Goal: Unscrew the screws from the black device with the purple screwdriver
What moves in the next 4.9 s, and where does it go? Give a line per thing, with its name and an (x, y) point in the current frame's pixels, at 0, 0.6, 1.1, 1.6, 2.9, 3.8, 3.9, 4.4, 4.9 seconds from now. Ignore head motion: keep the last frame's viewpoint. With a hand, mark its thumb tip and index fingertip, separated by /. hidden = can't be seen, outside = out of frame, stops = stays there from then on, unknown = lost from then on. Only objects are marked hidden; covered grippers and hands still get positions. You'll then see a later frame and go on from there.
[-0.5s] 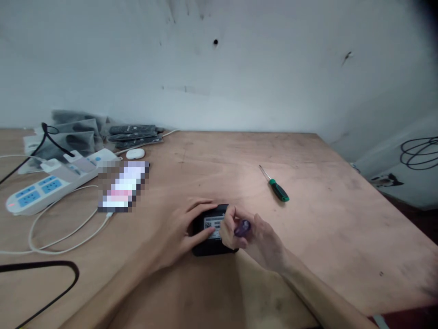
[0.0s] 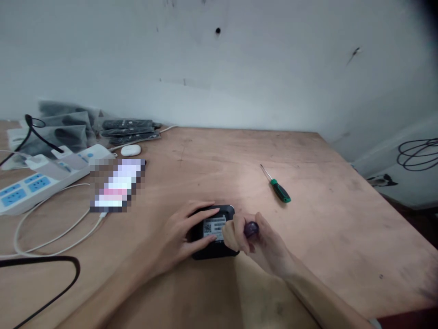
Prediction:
purple screwdriver: (250, 229) (252, 224) (253, 226) (262, 217) (267, 215) (266, 216) (265, 215) (264, 217) (264, 218)
left hand: (212, 236)/(221, 210) (220, 244)/(232, 232) (226, 247)/(236, 245) (228, 247)/(236, 245) (201, 181)/(198, 179) (196, 177)/(197, 176) (195, 177)/(197, 176) (197, 179)/(199, 177) (195, 178)/(194, 178)
right hand: (259, 216)/(248, 252) (258, 203)/(252, 245) (259, 204)/(253, 250) (270, 194)/(264, 240) (275, 190)/(267, 232) (267, 197)/(267, 233) (265, 196)/(267, 233) (264, 198)/(266, 237) (266, 198)/(265, 237)

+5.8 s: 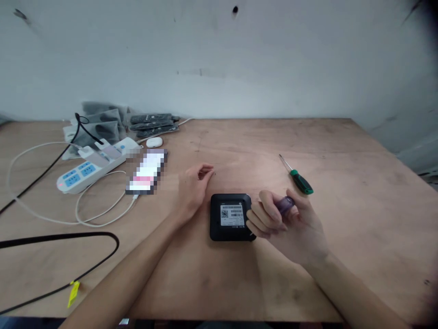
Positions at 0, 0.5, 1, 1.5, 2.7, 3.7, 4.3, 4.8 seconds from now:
black square device with white label: (232, 218) (232, 218) (232, 218) (232, 218) (232, 219) hidden hidden (236, 236)
purple screwdriver: (283, 206) (284, 206) (282, 207) (282, 207) (243, 196) (226, 210) (237, 204) (230, 203)
left hand: (214, 171)/(215, 169) (215, 171)/(215, 168) (215, 171)/(215, 167) (214, 170)/(215, 166) (232, 238)/(234, 207) unknown
right hand: (286, 186)/(285, 222) (287, 186)/(285, 225) (284, 188)/(284, 225) (283, 188)/(282, 224) (248, 174)/(249, 217) (220, 198)/(220, 206) (236, 184)/(235, 217) (228, 190)/(228, 213)

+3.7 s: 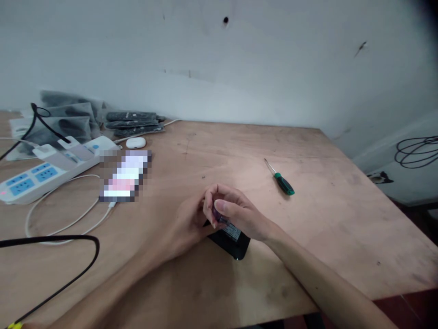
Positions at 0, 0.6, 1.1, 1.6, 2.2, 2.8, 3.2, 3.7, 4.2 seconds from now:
purple screwdriver: (219, 215) (229, 207) (222, 207) (223, 209) (227, 205) (229, 205) (228, 205) (226, 207) (230, 206)
right hand: (213, 202)/(212, 210) (228, 188)/(227, 221) (221, 194)/(220, 217) (223, 199)/(221, 211) (228, 193)/(221, 213) (228, 190)/(223, 213) (227, 188)/(225, 217) (226, 196)/(224, 208) (230, 195)/(228, 210)

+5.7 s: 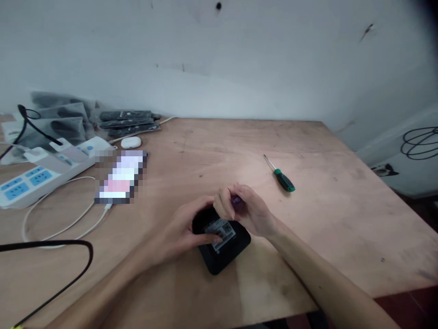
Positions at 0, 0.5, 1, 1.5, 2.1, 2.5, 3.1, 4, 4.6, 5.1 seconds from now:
purple screwdriver: (235, 200) (244, 194) (236, 201) (237, 199) (238, 198) (236, 198) (240, 194) (235, 190) stops
right hand: (234, 183)/(234, 214) (245, 169)/(245, 211) (234, 186)/(235, 213) (236, 181)/(236, 213) (236, 179)/(236, 212) (237, 178)/(233, 209) (241, 172)/(237, 209) (238, 176)/(232, 197) (238, 172)/(231, 193) (237, 175)/(231, 193)

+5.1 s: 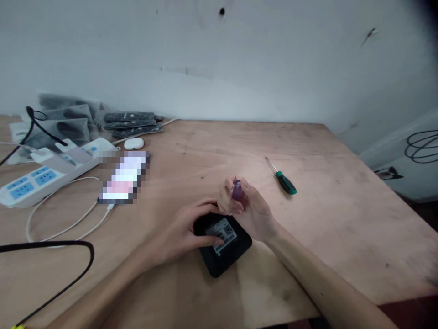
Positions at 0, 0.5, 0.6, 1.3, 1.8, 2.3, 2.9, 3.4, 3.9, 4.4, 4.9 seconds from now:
purple screwdriver: (237, 190) (240, 193) (239, 194) (247, 191) (246, 192) (251, 188) (250, 191) (236, 201) (244, 203) (244, 199) (249, 203)
left hand: (225, 243)/(229, 219) (225, 242)/(229, 218) (224, 242)/(230, 213) (222, 236)/(230, 212) (222, 236)/(231, 214) (220, 232)/(234, 221) (220, 231)/(229, 211) (222, 228)/(229, 216) (221, 228)/(231, 212) (209, 211)/(218, 205) (213, 217)/(220, 207)
right hand: (239, 177)/(233, 194) (244, 174)/(235, 200) (240, 182)/(235, 197) (251, 169)/(243, 207) (250, 171)/(240, 206) (254, 166)/(245, 202) (252, 168)/(245, 206) (235, 192)/(234, 209) (246, 194)/(240, 206) (248, 192)/(242, 205) (258, 180)/(251, 219)

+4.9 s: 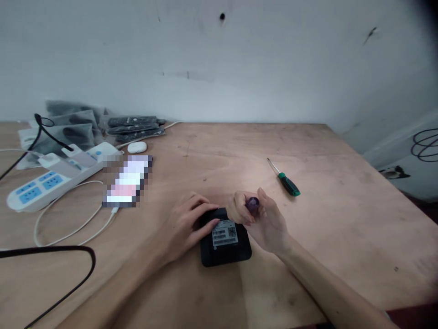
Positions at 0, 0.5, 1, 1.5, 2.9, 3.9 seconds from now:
right hand: (261, 183)/(255, 222) (257, 187)/(253, 220) (252, 187)/(253, 219) (253, 187)/(254, 220) (251, 191)/(250, 221) (251, 192)/(248, 221)

